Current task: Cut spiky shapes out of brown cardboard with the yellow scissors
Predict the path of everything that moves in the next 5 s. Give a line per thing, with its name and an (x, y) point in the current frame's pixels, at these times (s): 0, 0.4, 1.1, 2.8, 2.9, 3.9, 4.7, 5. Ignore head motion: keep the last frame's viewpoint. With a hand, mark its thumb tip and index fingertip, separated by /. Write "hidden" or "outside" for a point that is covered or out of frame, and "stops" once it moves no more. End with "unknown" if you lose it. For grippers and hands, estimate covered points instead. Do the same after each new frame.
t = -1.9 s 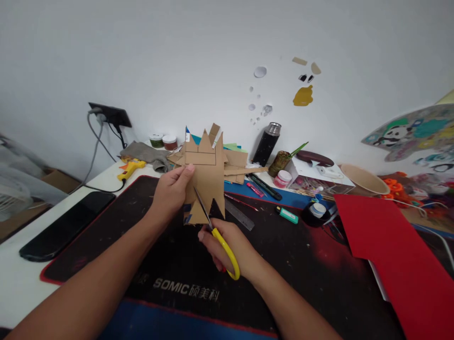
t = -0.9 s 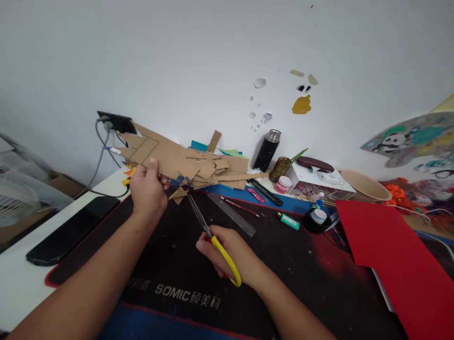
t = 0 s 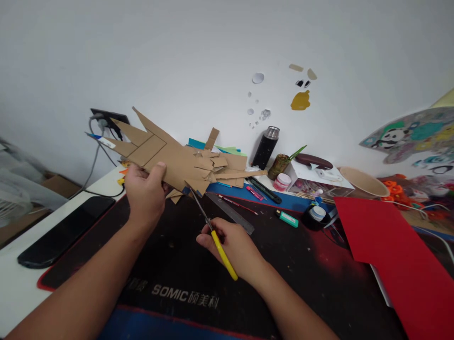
yellow and red handled scissors: (212, 230) (213, 231) (217, 229) (216, 230) (228, 218) (233, 217) (236, 213) (242, 209)
spiky brown cardboard cutout: (166, 159) (181, 166) (189, 171) (164, 156) (176, 162) (201, 171) (186, 165) (191, 166)
small triangular cardboard scrap: hidden hidden hidden hidden hidden (215, 217) (218, 208) (204, 217)
left hand: (167, 162)/(156, 163) (181, 170)/(172, 170) (189, 173)/(181, 172) (158, 157)/(151, 158) (175, 163)/(167, 167) (208, 184)/(204, 181) (190, 170)/(186, 170) (194, 172)/(191, 172)
right hand: (196, 239)/(203, 238) (195, 239)/(203, 238) (197, 231)/(205, 237) (198, 231)/(205, 239) (210, 214)/(215, 224) (216, 211)/(222, 221) (219, 208)/(222, 214) (229, 199)/(226, 207)

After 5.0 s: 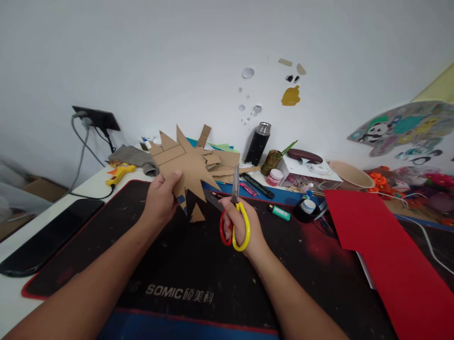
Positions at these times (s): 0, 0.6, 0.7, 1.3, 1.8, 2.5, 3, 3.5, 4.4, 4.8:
yellow and red handled scissors: (235, 205) (235, 207) (236, 206) (229, 208) (210, 226) (215, 219) stops
spiky brown cardboard cutout: (182, 164) (196, 173) (197, 174) (171, 157) (166, 156) (186, 170) (191, 170) stops
left hand: (185, 170)/(182, 170) (201, 179)/(198, 179) (200, 178)/(197, 177) (170, 163)/(165, 169) (161, 160)/(155, 165) (184, 169)/(180, 175) (190, 172)/(188, 179) stops
right hand: (222, 196)/(219, 204) (220, 199)/(224, 208) (221, 199)/(224, 208) (217, 201)/(210, 211) (203, 233)/(191, 228) (200, 219)/(197, 223) (200, 218)/(197, 225) (204, 215)/(199, 227) (202, 216)/(201, 228) (201, 218)/(202, 229)

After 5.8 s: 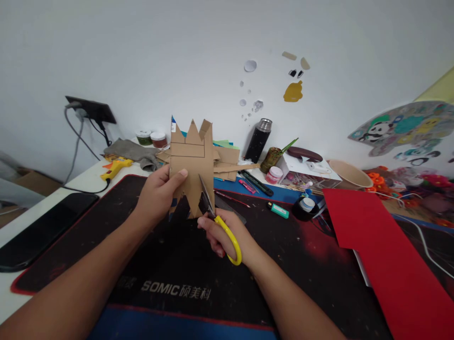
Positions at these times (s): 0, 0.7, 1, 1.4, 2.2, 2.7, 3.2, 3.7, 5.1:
yellow and red handled scissors: (215, 217) (215, 218) (215, 217) (214, 218) (224, 212) (235, 203) (236, 204) (235, 204) (231, 203)
spiky brown cardboard cutout: (192, 167) (192, 168) (192, 167) (191, 167) (170, 153) (199, 175) (207, 182) (215, 184) (183, 160)
left hand: (191, 169)/(188, 176) (191, 169)/(187, 177) (191, 169)/(187, 176) (190, 169)/(188, 175) (172, 161)/(172, 166) (200, 194)/(190, 206) (204, 201)/(198, 210) (208, 202)/(200, 215) (185, 173)/(183, 178)
right hand: (194, 218)/(202, 226) (194, 221)/(202, 225) (194, 221)/(202, 225) (194, 219)/(202, 224) (202, 209)/(208, 214) (217, 196)/(218, 202) (216, 197)/(219, 203) (217, 199)/(222, 206) (215, 202)/(220, 206)

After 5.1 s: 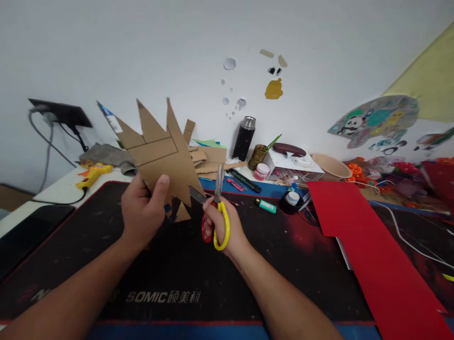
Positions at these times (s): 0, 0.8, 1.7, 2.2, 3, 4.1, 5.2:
yellow and red handled scissors: (218, 203) (225, 196) (218, 202) (228, 198) (235, 197) (229, 200) (228, 199)
spiky brown cardboard cutout: (163, 162) (186, 176) (192, 182) (201, 184) (213, 177) (210, 178) (207, 178)
left hand: (166, 176)/(165, 181) (182, 179)/(181, 180) (191, 184)/(190, 185) (193, 183)/(191, 193) (198, 189)/(194, 184) (190, 188)/(189, 179) (190, 189)/(185, 184)
right hand: (200, 203)/(207, 207) (212, 189)/(212, 198) (198, 200)/(204, 205) (212, 192)/(218, 202) (219, 188)/(224, 199) (213, 193)/(219, 202) (212, 194)/(219, 205)

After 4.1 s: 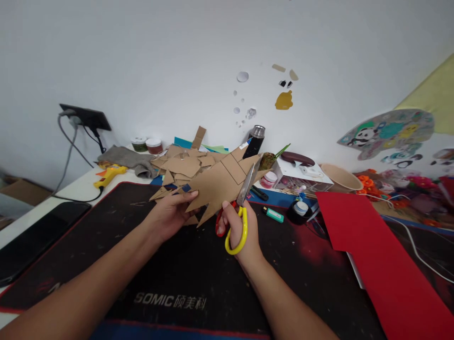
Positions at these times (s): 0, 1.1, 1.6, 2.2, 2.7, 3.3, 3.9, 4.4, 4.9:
yellow and red handled scissors: (238, 207) (237, 205) (236, 206) (233, 206) (224, 209) (221, 214) (203, 226) (198, 232) (204, 226)
spiky brown cardboard cutout: (220, 183) (217, 184) (216, 185) (211, 188) (203, 195) (193, 175) (163, 160) (156, 156) (155, 154)
left hand: (201, 193)/(200, 183) (200, 193)/(195, 189) (201, 192)/(197, 192) (199, 191)/(197, 191) (205, 200)/(208, 198) (191, 177)/(187, 179) (156, 162)/(151, 165) (149, 160)/(144, 162) (153, 161)/(144, 161)
right hand: (223, 198)/(227, 208) (222, 199)/(227, 211) (221, 200)/(226, 211) (219, 201)/(227, 223) (208, 207)/(213, 217) (208, 205)/(204, 218) (197, 226)/(185, 229) (186, 242)/(180, 234) (186, 228)/(186, 229)

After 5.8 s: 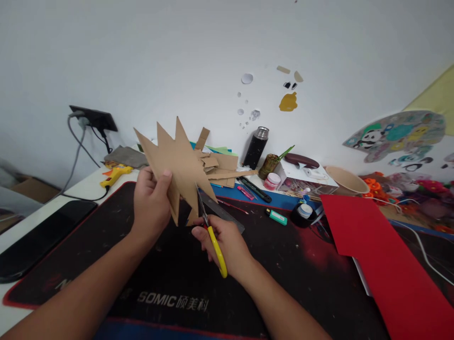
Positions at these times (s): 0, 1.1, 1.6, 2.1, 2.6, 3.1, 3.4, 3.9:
spiky brown cardboard cutout: (178, 166) (181, 170) (179, 170) (155, 161) (162, 156) (159, 152) (162, 156) (170, 160)
left hand: (171, 168)/(165, 170) (194, 179)/(183, 182) (194, 180)/(186, 183) (172, 169)/(159, 166) (171, 165)/(163, 163) (168, 164)/(160, 163) (168, 165)/(161, 167) (177, 169)/(166, 170)
right hand: (189, 228)/(192, 228) (192, 226)/(194, 222) (194, 222)/(201, 230) (187, 234)/(194, 237) (180, 244)/(187, 235) (177, 253)/(184, 236) (181, 244)/(187, 232) (183, 237)/(190, 229)

